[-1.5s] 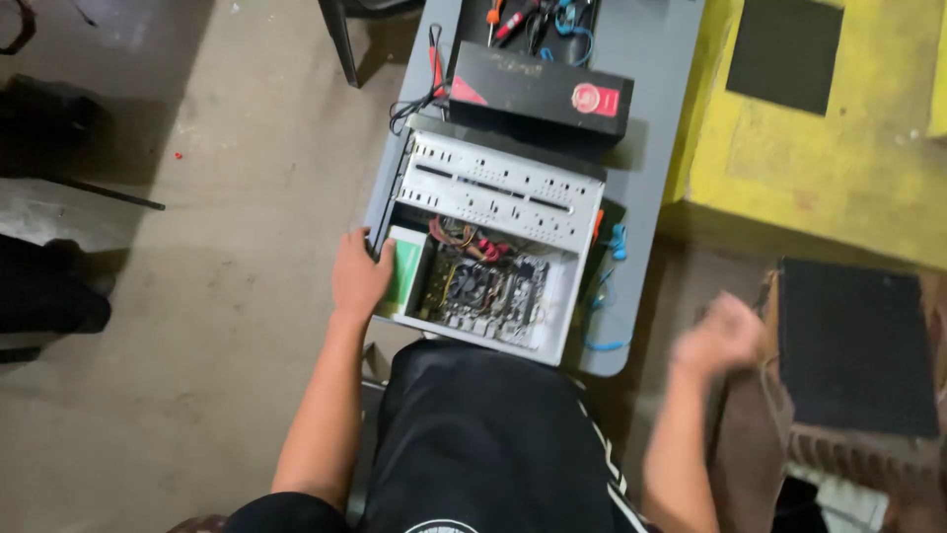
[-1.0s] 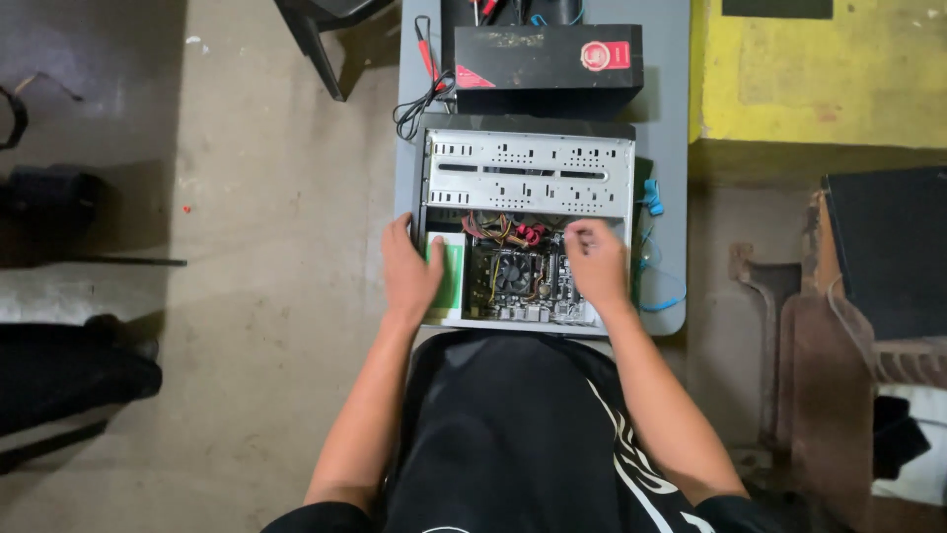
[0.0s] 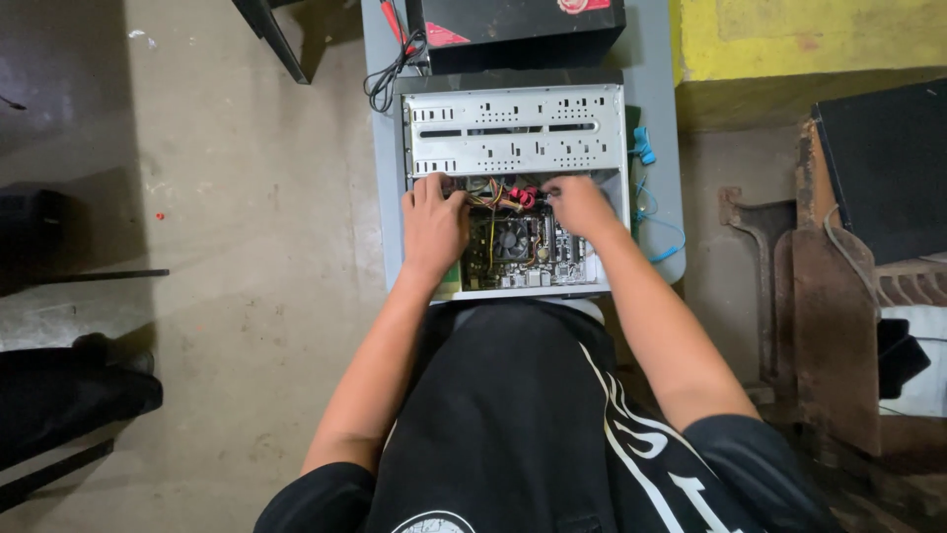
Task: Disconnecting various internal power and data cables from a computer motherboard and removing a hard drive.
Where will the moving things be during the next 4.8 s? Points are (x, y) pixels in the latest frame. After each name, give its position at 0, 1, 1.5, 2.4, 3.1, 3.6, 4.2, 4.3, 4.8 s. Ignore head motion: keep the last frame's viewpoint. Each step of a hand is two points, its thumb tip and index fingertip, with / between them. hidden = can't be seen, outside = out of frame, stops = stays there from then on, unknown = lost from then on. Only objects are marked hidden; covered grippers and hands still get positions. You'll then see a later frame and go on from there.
right hand: (550, 204)/(540, 195) (545, 193)/(548, 195) (533, 195)/(547, 203) (530, 208)/(519, 199) (520, 212)/(516, 212) stops

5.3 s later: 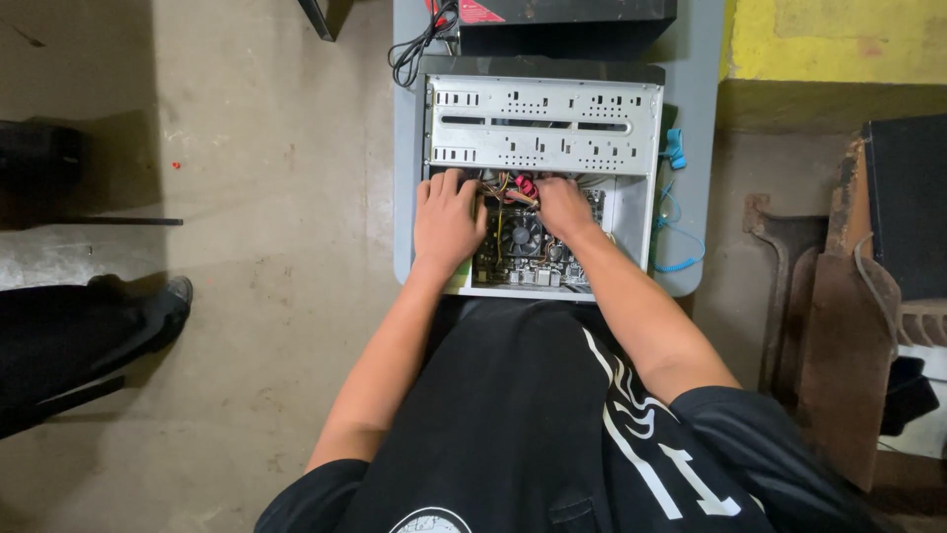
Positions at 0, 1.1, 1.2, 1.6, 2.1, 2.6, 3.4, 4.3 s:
left hand: (481, 200)/(475, 190) (479, 200)/(473, 189) (495, 216)/(496, 204) (529, 238)/(528, 210) (526, 226)/(518, 212) (522, 236)/(517, 216) (521, 247)/(519, 237) (520, 242)/(519, 235)

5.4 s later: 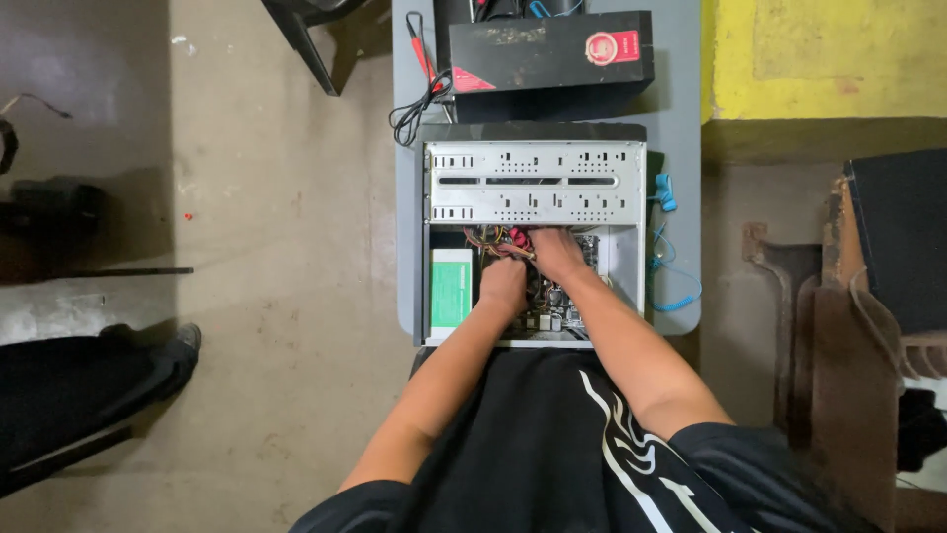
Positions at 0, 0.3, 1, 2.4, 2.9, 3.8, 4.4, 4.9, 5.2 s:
left hand: (519, 282)/(516, 280) (520, 285)/(517, 281) (520, 286)/(516, 282) (517, 251)/(514, 249) (507, 233)/(513, 244) (510, 259)/(507, 259) (518, 259)/(504, 244) (517, 253)/(506, 243) (524, 256)/(514, 247)

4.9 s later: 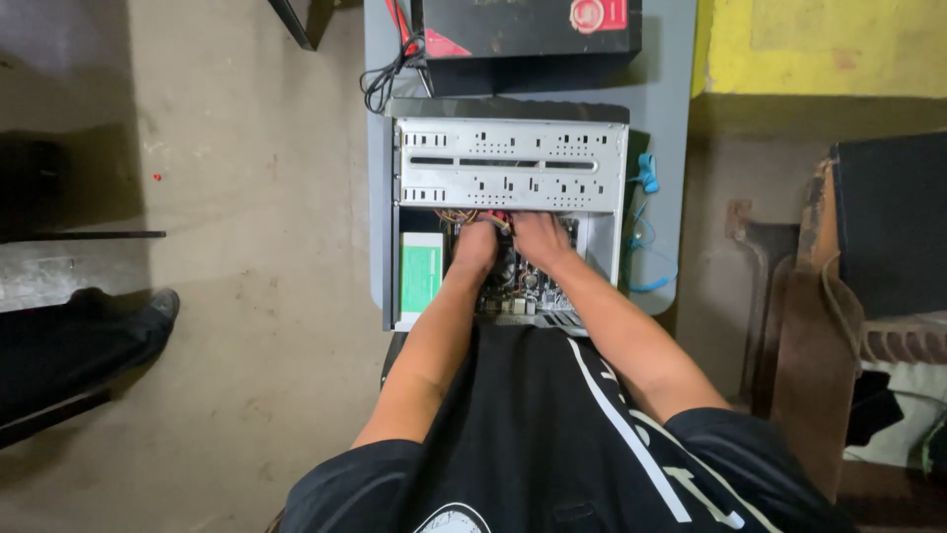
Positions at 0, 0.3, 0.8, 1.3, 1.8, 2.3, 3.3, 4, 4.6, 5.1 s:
left hand: (496, 232)/(485, 220) (503, 236)/(493, 225) (492, 244)/(496, 235) (483, 226)/(481, 212) (501, 221)/(486, 214) (494, 213)/(485, 222) (496, 214)/(492, 214) (506, 209)/(494, 223) (492, 214)/(490, 224) (493, 221)/(494, 221)
right hand: (515, 234)/(517, 230) (518, 240)/(517, 235) (511, 249)/(501, 223) (504, 243)/(497, 228) (501, 213)/(519, 201) (502, 209)/(509, 217) (497, 201)/(508, 204) (509, 209)/(506, 207) (491, 208)/(498, 202) (494, 206)/(503, 202)

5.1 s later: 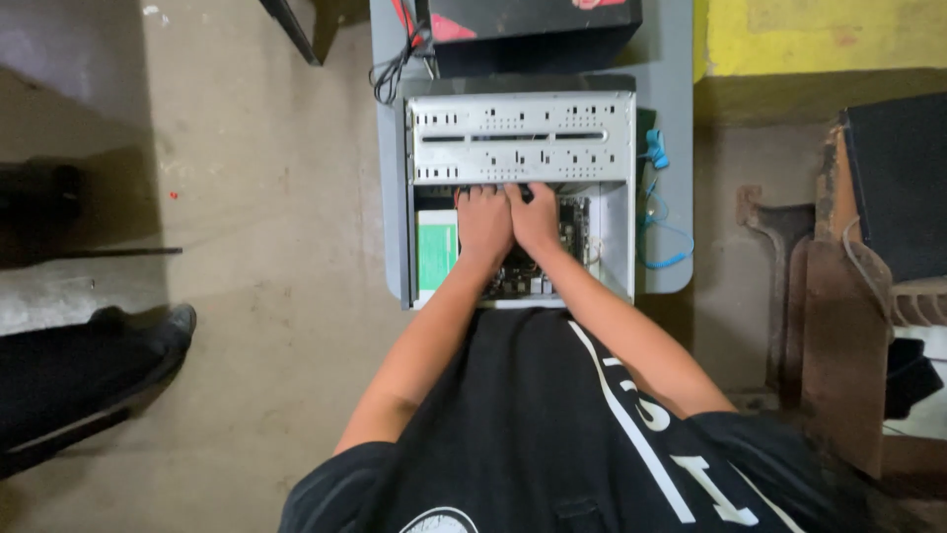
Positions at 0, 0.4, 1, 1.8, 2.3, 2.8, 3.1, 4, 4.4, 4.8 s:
left hand: (504, 200)/(504, 201) (507, 227)/(505, 218) (514, 228)/(507, 215) (519, 219)/(500, 202) (520, 214)/(499, 206) (516, 220)/(493, 217) stops
right hand: (504, 184)/(512, 182) (500, 182)/(513, 178) (499, 185)/(507, 187) (503, 189)/(512, 187) (508, 194)/(513, 196) (524, 198)/(529, 202) stops

